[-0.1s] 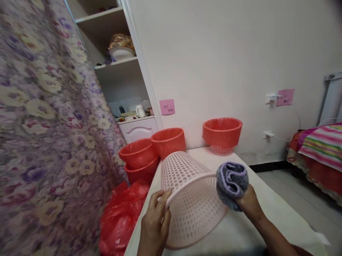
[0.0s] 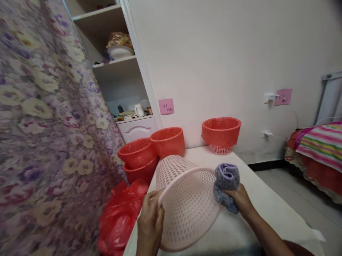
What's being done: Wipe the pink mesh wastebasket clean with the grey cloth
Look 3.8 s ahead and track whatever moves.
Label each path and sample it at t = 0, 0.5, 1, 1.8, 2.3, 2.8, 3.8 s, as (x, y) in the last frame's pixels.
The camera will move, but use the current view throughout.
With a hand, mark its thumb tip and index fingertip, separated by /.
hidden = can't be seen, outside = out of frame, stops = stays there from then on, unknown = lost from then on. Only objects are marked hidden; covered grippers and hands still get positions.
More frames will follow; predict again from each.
pink mesh wastebasket: (185, 201) (178, 216) (176, 227) (174, 235) (173, 238) (180, 235) (183, 237)
grey cloth: (227, 186) (227, 200) (233, 223) (236, 229) (237, 232) (241, 253) outside
left hand: (159, 206)/(164, 192) (150, 230)/(147, 212) (147, 241)/(155, 219) (141, 255)/(146, 231) (137, 255)/(137, 230) outside/(152, 233) outside/(149, 232)
right hand: (223, 191)/(222, 183) (223, 203)/(222, 197) (227, 223)/(227, 219) (228, 234)/(227, 222) (230, 240)/(230, 227) (235, 252)/(234, 237) outside/(232, 253)

